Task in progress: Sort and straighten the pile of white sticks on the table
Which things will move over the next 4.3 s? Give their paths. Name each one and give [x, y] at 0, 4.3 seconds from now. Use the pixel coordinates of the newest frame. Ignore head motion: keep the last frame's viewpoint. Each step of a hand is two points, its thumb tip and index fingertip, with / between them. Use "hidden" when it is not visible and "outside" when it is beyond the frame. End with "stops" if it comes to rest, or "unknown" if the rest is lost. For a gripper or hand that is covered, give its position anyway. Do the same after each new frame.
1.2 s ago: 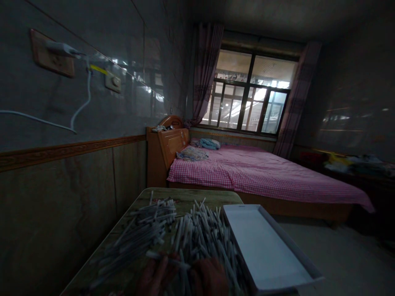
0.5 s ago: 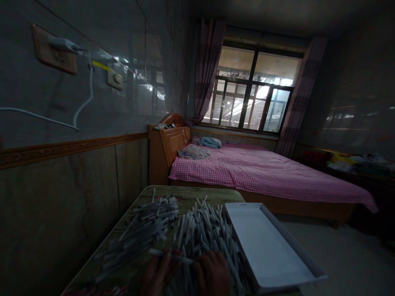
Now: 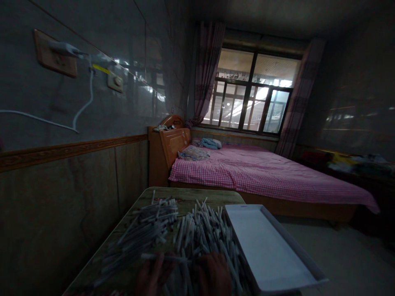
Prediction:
left hand: [164, 252]/[163, 255] [158, 246]/[157, 246]

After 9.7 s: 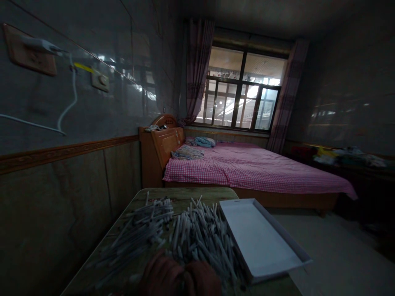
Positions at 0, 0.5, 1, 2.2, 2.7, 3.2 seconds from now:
left hand: [174, 278]/[181, 273] [174, 260]/[179, 257] [171, 256]/[174, 258] [169, 255]/[171, 256] [173, 255]/[171, 256] [170, 253]/[168, 256]

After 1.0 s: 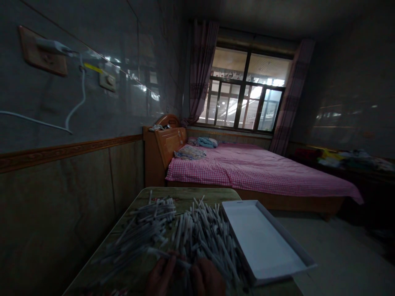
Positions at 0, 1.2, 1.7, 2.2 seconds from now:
right hand: [196, 267]/[193, 277] [197, 261]/[193, 265] stops

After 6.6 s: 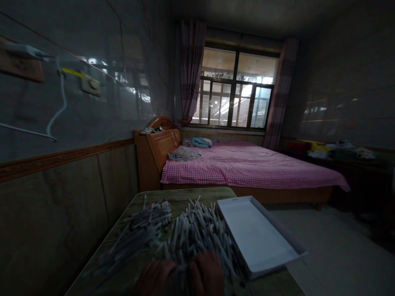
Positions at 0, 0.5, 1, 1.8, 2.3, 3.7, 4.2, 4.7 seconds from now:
right hand: [193, 262]/[190, 269] [192, 263]/[190, 267] [192, 264]/[189, 262] [193, 261]/[190, 253] [191, 261]/[189, 265] unknown

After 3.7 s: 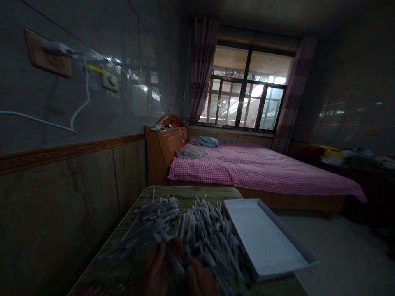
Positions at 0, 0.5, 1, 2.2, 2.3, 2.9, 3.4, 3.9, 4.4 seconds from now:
left hand: [169, 243]/[170, 241] [176, 243]/[175, 247] [159, 242]/[160, 240] [171, 244]/[172, 243] [172, 245]/[172, 244] [148, 243]/[149, 243] [158, 245]/[161, 242] [132, 253]/[131, 248] [142, 249]/[143, 250]

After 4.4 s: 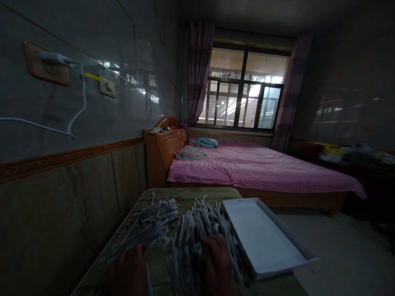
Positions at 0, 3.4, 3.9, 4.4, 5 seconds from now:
left hand: [141, 252]/[142, 253] [171, 249]/[172, 242] [177, 250]/[175, 245] [176, 248]/[172, 245] [177, 250]/[173, 251]

